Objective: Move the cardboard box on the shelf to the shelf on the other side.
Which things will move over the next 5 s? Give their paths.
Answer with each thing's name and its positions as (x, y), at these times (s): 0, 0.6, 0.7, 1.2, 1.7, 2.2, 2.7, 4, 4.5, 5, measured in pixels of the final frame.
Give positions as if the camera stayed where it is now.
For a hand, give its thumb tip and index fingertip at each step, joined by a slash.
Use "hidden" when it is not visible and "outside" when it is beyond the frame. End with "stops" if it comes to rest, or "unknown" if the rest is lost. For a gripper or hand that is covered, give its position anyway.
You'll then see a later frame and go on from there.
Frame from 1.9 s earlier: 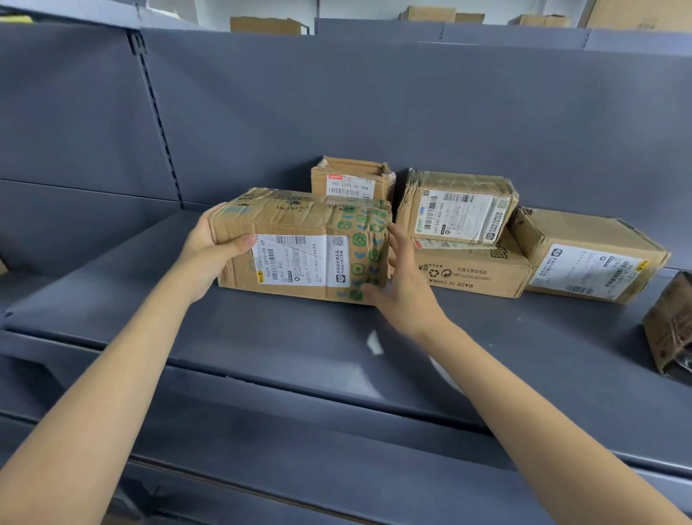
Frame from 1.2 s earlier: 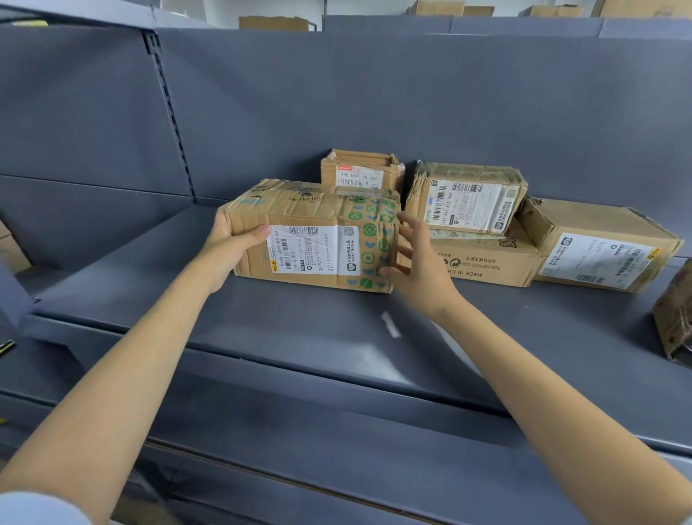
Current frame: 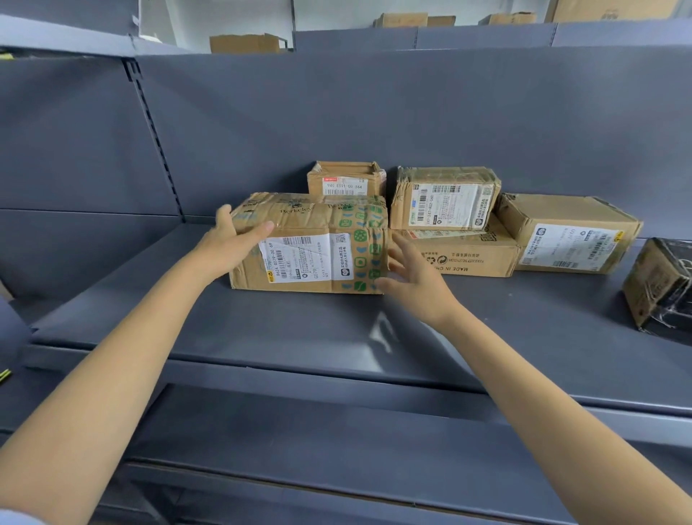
black box with gold lettering: (662, 288) (662, 288) (662, 288) outside outside outside (690, 303) (594, 253) (581, 274) (591, 273)
left hand: (271, 221)/(229, 205) (368, 237)/(360, 176) (414, 243)/(414, 185) (682, 318)/(638, 257) outside (600, 291)/(582, 254) (630, 267)/(583, 246) (502, 229)/(491, 221) (491, 260)/(489, 250) (517, 259)/(493, 251)
right hand: (373, 284)/(389, 232) (461, 281)/(472, 238) (509, 277)/(523, 234) outside outside outside outside outside/(676, 250) (677, 253)/(656, 249) (683, 251)/(665, 248)

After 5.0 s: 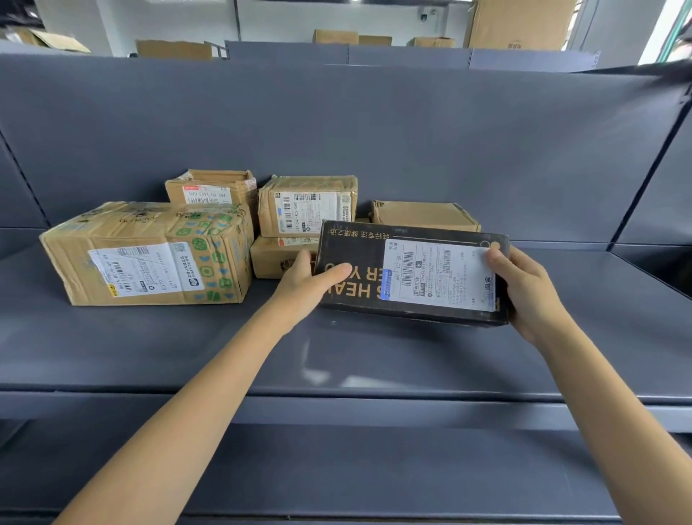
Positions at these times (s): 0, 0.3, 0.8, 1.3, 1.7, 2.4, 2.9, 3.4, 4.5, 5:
black box with gold lettering: (412, 273) (455, 281) (556, 284) (566, 260) (530, 241) (519, 231) (509, 233) stops
left hand: (351, 263)/(335, 255) (398, 281)/(366, 221) (509, 291)/(505, 255) (511, 263)/(533, 226) (490, 241)/(510, 205) (499, 246)/(505, 204) (619, 314)/(617, 261) outside outside outside
right hand: (485, 249)/(470, 247) (538, 260)/(535, 250) (608, 299)/(633, 258) (596, 269)/(616, 234) (558, 248)/(572, 217) (549, 253)/(584, 207) (639, 304)/(673, 270) outside outside outside

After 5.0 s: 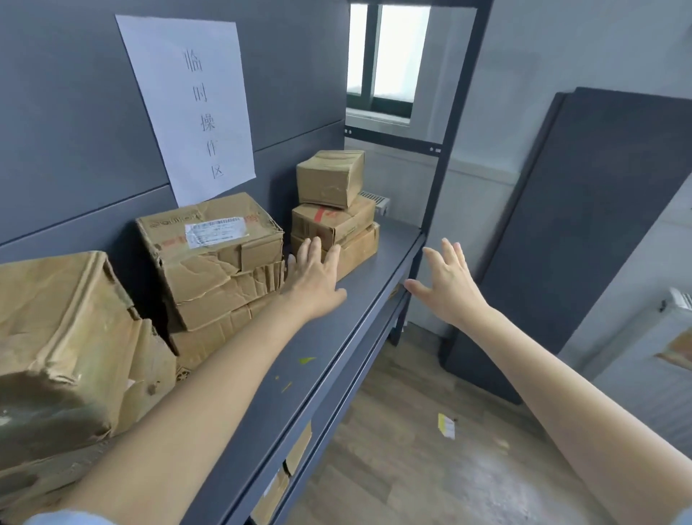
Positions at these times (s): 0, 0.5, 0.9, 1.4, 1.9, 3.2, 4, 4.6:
cardboard box with red stripe and print: (333, 221) (333, 221) (333, 221) (333, 221) (348, 219) (446, 409) hidden hidden
plain wrinkled cardboard box: (330, 179) (330, 179) (330, 179) (333, 179) (333, 182) (368, 316) outside hidden
left hand: (342, 284)/(333, 239) (370, 216)/(344, 191) (335, 207)/(306, 201) (317, 212)/(284, 221) (336, 214)/(308, 220) (468, 402)/outside unknown
right hand: (407, 277)/(426, 245) (412, 198)/(420, 181) (387, 173)/(392, 171) (356, 148)/(364, 168) (357, 158)/(351, 168) (395, 249)/(334, 261) outside unknown

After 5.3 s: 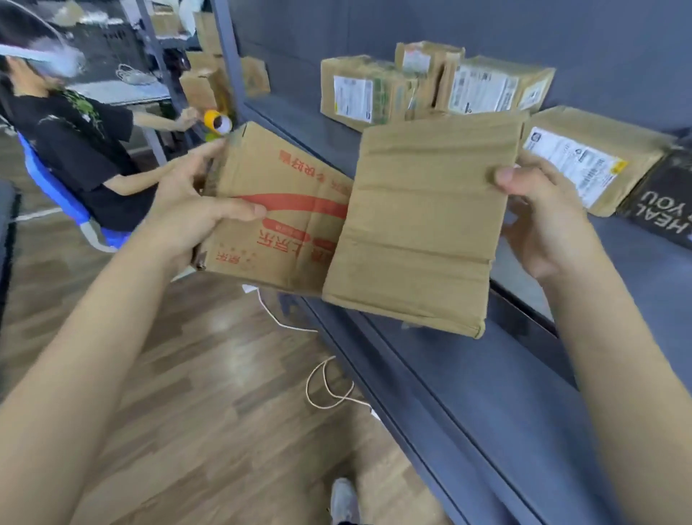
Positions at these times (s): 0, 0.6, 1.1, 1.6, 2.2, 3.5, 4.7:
cardboard box with red stripe and print: (281, 214) (413, 107) (424, 126) (387, 149) (400, 146) (549, 17) outside
plain wrinkled cardboard box: (424, 222) (540, 244) (659, 267) (643, 256) stops
left hand: (264, 211)/(234, 142) (378, 85)/(390, 60) (397, 111)/(417, 92) (390, 101)/(388, 122) (379, 71)/(410, 69) outside outside

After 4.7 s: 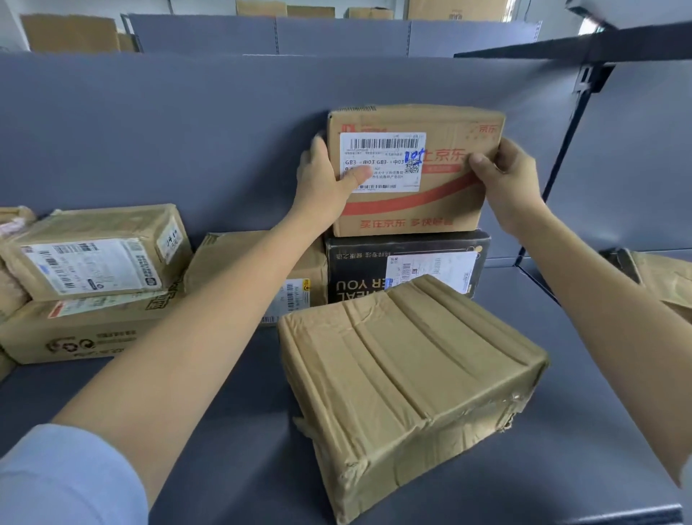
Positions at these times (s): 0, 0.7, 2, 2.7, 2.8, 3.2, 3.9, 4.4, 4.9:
plain wrinkled cardboard box: (409, 390) (409, 390) (307, 348) (273, 190) (276, 194) (272, 196) (281, 192) (290, 190) (290, 190)
left hand: (367, 164)/(335, 141) (331, 182)/(292, 157) (209, 455)/(173, 308) (162, 224)/(142, 171) (174, 219)/(158, 178) (188, 230)/(100, 118) (197, 235)/(126, 124) (196, 317)/(190, 239) outside/(460, 446)
right hand: (475, 158)/(468, 147) (518, 185)/(523, 178) (307, 376)/(341, 292) (262, 159)/(304, 114) (267, 170)/(302, 124) (268, 214)/(269, 125) (282, 231)/(285, 116) (293, 332)/(331, 251) outside

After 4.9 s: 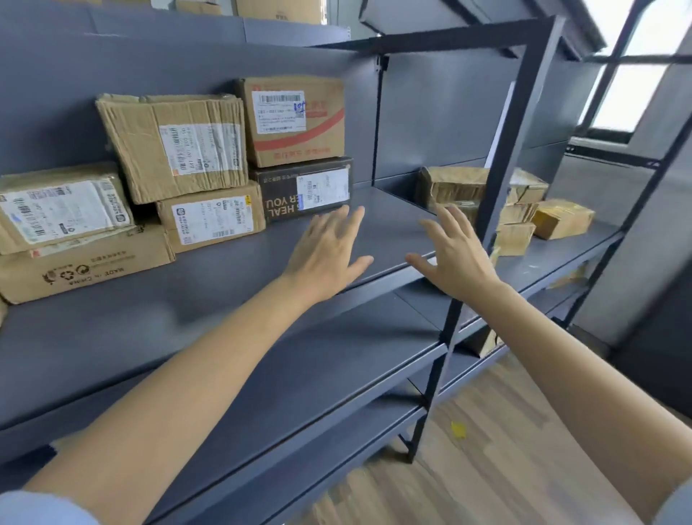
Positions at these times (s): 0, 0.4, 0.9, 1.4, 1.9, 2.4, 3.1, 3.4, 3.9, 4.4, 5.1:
cardboard box with yellow tape: (562, 219) (562, 219) (562, 219) (562, 219) (562, 219) (562, 219) (562, 219) (562, 219) (555, 213) (562, 202) (554, 227)
left hand: (370, 252)/(358, 202) (563, 296)/(562, 263) (614, 282)/(605, 246) (590, 241)/(581, 219) (589, 220)/(581, 206) (577, 216)/(567, 204) (554, 223)/(526, 214) (550, 224)/(530, 217) (552, 225)/(537, 220) (547, 216)/(539, 216) (566, 222)/(545, 224)
right hand: (407, 255)/(423, 225) (619, 298)/(637, 268) (659, 303)/(676, 282) (642, 246)/(656, 230) (635, 219)/(640, 208) (611, 214)/(614, 203) (582, 214)/(591, 203) (561, 225)/(551, 203) (559, 221)/(548, 207) (562, 191)/(555, 193) (565, 202)/(553, 219)

